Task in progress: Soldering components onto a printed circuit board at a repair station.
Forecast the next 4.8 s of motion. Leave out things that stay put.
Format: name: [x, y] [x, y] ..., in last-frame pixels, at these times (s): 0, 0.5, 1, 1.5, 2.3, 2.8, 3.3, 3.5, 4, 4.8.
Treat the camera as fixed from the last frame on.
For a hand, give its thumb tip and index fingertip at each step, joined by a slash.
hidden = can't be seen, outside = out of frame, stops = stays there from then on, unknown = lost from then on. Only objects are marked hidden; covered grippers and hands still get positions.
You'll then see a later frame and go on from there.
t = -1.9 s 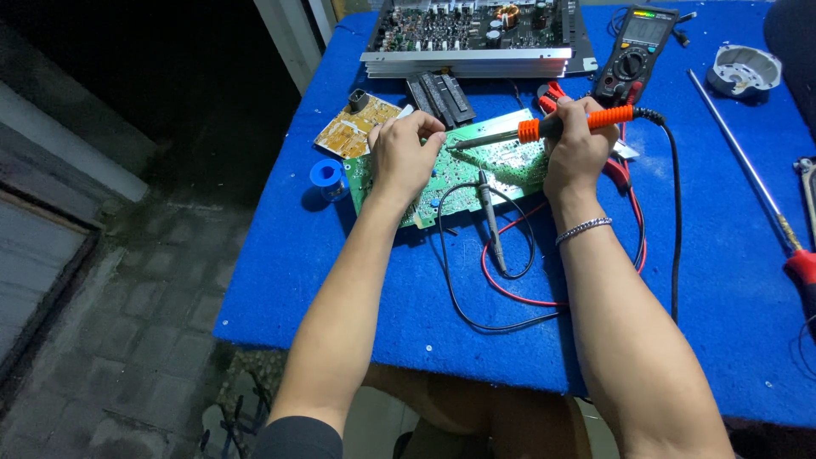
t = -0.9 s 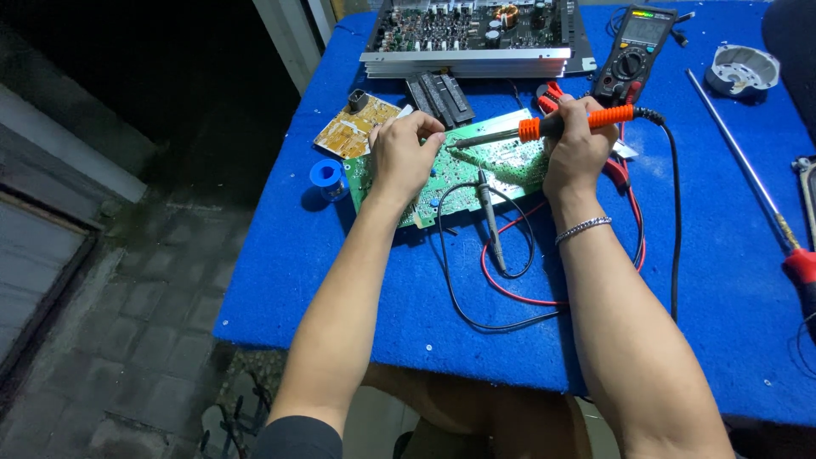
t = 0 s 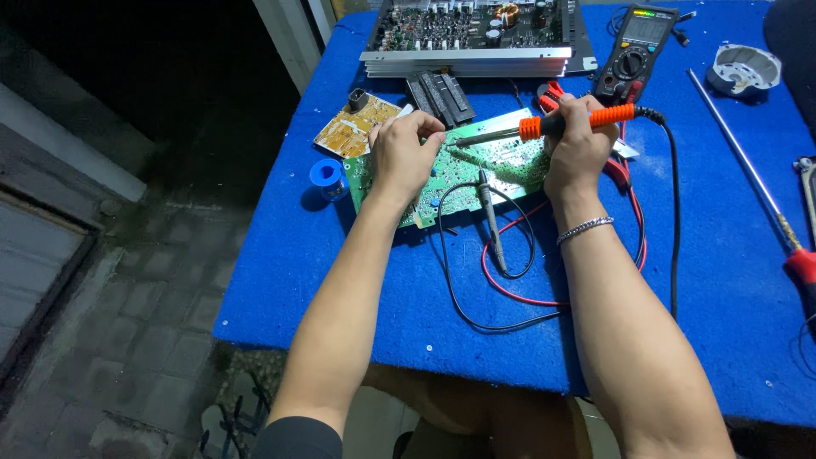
orange soldering iron: [548, 125] [552, 126] [554, 125] [558, 126] [556, 106] [501, 112] [455, 131] [472, 123] [554, 128] [526, 136]
blue solder wire spool: [329, 180] [329, 180] [329, 180] [329, 180] [307, 164] [421, 147] [399, 141] [408, 158] [392, 155] [403, 163]
left hand: [441, 137]/[441, 133] [441, 136]/[441, 132] [436, 131]/[438, 126] [411, 124]/[405, 114] [335, 169]/[304, 141] [443, 159]/[415, 110] [431, 149]/[397, 113] [434, 169]/[410, 143] [408, 159]/[387, 140] [422, 169]/[397, 155]
right hand: [566, 95]/[557, 117] [570, 97]/[560, 118] [574, 98]/[562, 115] [580, 98]/[565, 118] [562, 83]/[554, 95] [478, 119]/[486, 90] [448, 139]/[429, 122] [462, 129]/[446, 114] [596, 94]/[563, 115] [549, 97]/[528, 127]

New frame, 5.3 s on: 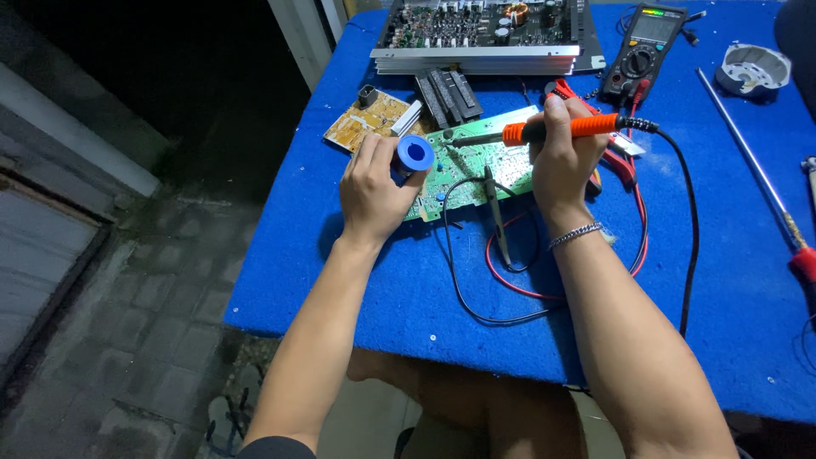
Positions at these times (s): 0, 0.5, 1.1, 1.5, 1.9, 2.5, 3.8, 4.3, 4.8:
right hand: [555, 95]/[534, 123] [539, 106]/[528, 134] [543, 106]/[534, 138] [540, 108]/[533, 137] [538, 109]/[535, 137] [541, 109]/[536, 135] [538, 112]/[532, 138] stops

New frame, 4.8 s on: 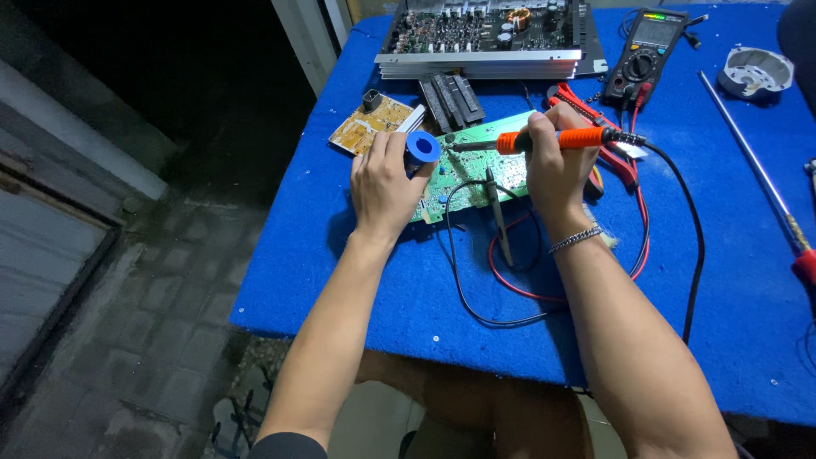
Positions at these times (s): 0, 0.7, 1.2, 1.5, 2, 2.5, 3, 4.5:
orange soldering iron: [525, 142] [528, 140] [528, 139] [527, 140] [526, 141] [526, 141] [527, 140] [517, 167]
right hand: [535, 115]/[531, 139] [540, 112]/[534, 139] [541, 110]/[534, 138] [540, 111]/[534, 138] [543, 109]/[532, 136] [542, 109]/[533, 138] [540, 109]/[533, 137] [516, 137]/[520, 165]

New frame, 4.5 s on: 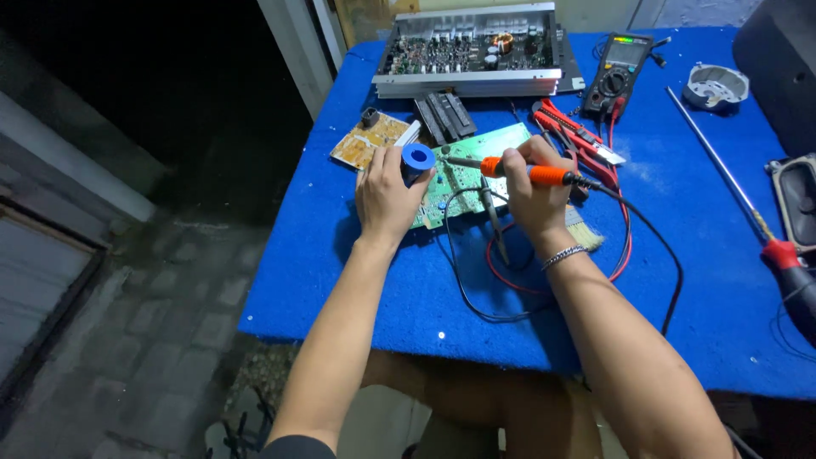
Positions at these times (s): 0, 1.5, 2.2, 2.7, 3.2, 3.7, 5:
orange soldering iron: [510, 170] [512, 183] [516, 179] [514, 181] stops
blue solder wire spool: [416, 162] [417, 161] [418, 162] [407, 137] [417, 147] stops
left hand: [433, 171]/[407, 154] [435, 168]/[409, 153] [437, 170]/[409, 154] [425, 146]/[407, 132] [431, 156]/[412, 140] stops
right hand: [508, 143]/[512, 168] [518, 163]/[513, 180] [527, 156]/[521, 174] [520, 162]/[514, 178] [520, 162]/[515, 180] [508, 168]/[507, 183] [517, 164]/[513, 181]

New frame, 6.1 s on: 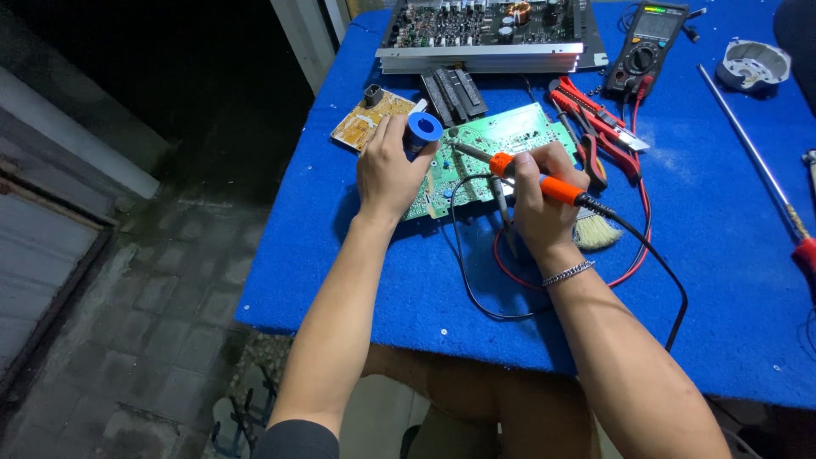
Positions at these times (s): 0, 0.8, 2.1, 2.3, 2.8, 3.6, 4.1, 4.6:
blue solder wire spool: [422, 133] [424, 133] [421, 125] [387, 119] [383, 120] [361, 115] stops
left hand: [437, 143]/[415, 128] [438, 143]/[418, 127] [436, 130]/[417, 119] [414, 119]/[382, 105] [409, 118]/[390, 114] [382, 122]/[366, 114] [385, 124]/[371, 122] [384, 125]/[371, 123]

